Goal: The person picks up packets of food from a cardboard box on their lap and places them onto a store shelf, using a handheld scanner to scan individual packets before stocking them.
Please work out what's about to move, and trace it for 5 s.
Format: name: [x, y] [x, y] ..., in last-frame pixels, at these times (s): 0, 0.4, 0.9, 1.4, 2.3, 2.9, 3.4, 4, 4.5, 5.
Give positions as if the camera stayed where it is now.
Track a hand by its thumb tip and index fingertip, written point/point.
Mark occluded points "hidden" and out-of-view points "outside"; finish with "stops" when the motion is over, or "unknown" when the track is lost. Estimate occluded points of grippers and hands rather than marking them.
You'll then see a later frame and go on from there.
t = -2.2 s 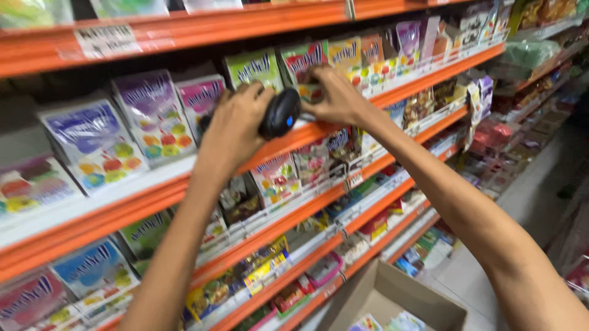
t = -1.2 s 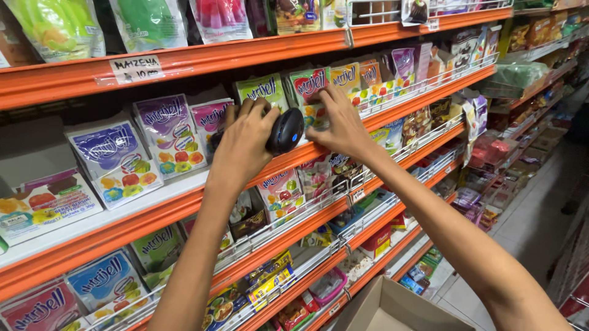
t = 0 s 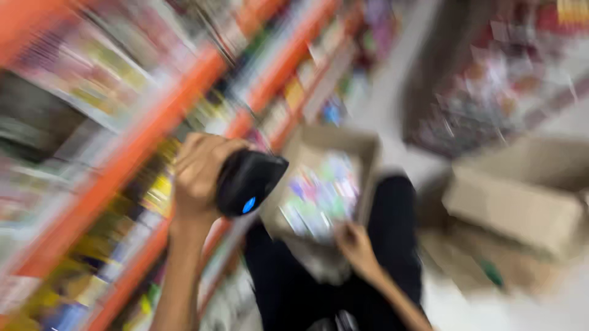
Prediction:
black handheld barcode scanner: [248, 181] [306, 245] [305, 255] [317, 252] [296, 263] [309, 264] [321, 281] [282, 268] [282, 263] [318, 278]
small stack of green and red Nutrijell packets: hidden hidden hidden [338, 243] [341, 239] [339, 230] [340, 227] [320, 245] [313, 248] [315, 254]
left hand: [248, 162]/[243, 146] [320, 251]/[315, 250] [318, 262]/[316, 261] [328, 252]/[318, 242] [324, 260]/[316, 246] [327, 264]/[319, 260] [327, 289]/[320, 276] [315, 267]/[309, 263] [303, 260]/[292, 256] [307, 281]/[307, 262]
right hand: [340, 235]/[340, 229] [329, 245]/[330, 240] [330, 248]/[331, 238] [350, 254]/[348, 230] [351, 265]/[357, 256] [347, 241]/[338, 239] [351, 236]/[342, 235] [332, 252]/[320, 250] [331, 270]/[318, 268] [333, 272]/[331, 253]

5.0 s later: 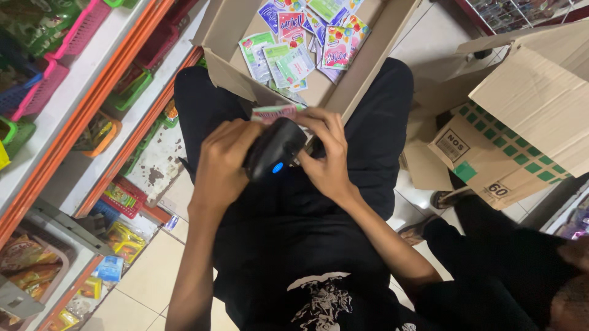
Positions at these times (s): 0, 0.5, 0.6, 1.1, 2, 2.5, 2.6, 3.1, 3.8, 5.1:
black handheld barcode scanner: [274, 150] [261, 148] [254, 147] [244, 148] [246, 141] [256, 149] [264, 152] [289, 164] [297, 138] hidden
small stack of green and red Nutrijell packets: [275, 115] [300, 139] [298, 137] [293, 143] [300, 148] [314, 147] [314, 134] [332, 145] [347, 157] hidden
left hand: [256, 151]/[262, 125] [255, 148]/[256, 127] [253, 148]/[252, 129] [268, 151]/[249, 136] [283, 142]/[274, 128] [290, 146]/[282, 135] [287, 153]/[278, 138] [304, 168]/[299, 146] [324, 161]/[317, 124] unknown
right hand: [294, 144]/[300, 119] [312, 144]/[312, 137] [314, 144]/[313, 136] [313, 146]/[312, 137] [320, 156]/[317, 148] [329, 151]/[329, 144] [337, 151]/[338, 145] [379, 147]/[358, 148] [360, 158]/[359, 144] unknown

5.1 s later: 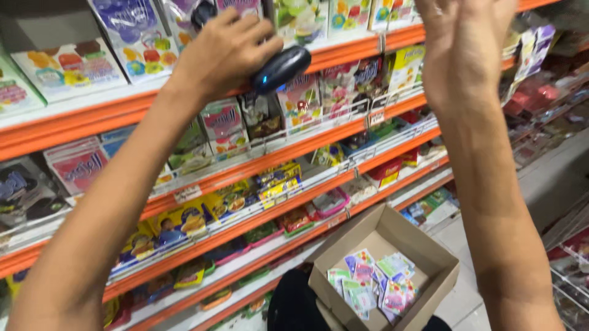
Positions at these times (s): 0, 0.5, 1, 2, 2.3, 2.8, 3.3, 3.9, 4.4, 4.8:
black handheld barcode scanner: [281, 70] [297, 63] [347, 30] [344, 37] [344, 38] [342, 42] [332, 161] [325, 257] [310, 240] [315, 245]
small stack of green and red Nutrijell packets: hidden hidden outside outside outside outside [380, 240] [383, 279] [378, 281] [369, 289]
green and red Nutrijell packet: hidden hidden outside outside outside outside [375, 143] [359, 271] [345, 262] [349, 264]
left hand: [256, 60]/[272, 46] [273, 51]/[281, 40] [324, 8]/outside [312, 15]/[333, 0] [315, 14]/[335, 1] [315, 18]/[334, 4] [342, 149]/[354, 140] [350, 273]/[346, 269] [337, 255]/[333, 253] [338, 262]/[330, 259]

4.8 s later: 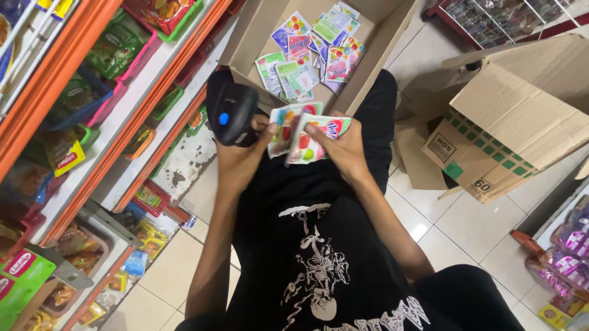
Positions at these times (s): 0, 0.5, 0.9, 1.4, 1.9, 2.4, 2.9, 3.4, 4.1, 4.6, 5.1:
black handheld barcode scanner: [234, 113] [249, 123] [230, 141] [198, 138] [154, 141] outside outside outside [82, 213] hidden hidden
small stack of green and red Nutrijell packets: [318, 139] [299, 136] [293, 137] [278, 146] [244, 141] [78, 166] outside outside [138, 6] hidden hidden
green and red Nutrijell packet: [287, 124] [287, 112] hidden hidden hidden hidden hidden hidden hidden hidden hidden
left hand: [272, 126]/[260, 125] [267, 134]/[259, 122] [272, 137]/[263, 134] [250, 140]/[231, 136] [197, 134]/[185, 125] outside outside [14, 191]/outside [108, 214]/[69, 208] unknown
right hand: [308, 127]/[314, 129] [285, 126]/[314, 112] [280, 127]/[314, 109] [291, 143]/[280, 144] [264, 146]/[253, 127] [123, 151]/[103, 141] [30, 179]/[8, 157] outside [188, 37]/outside unknown

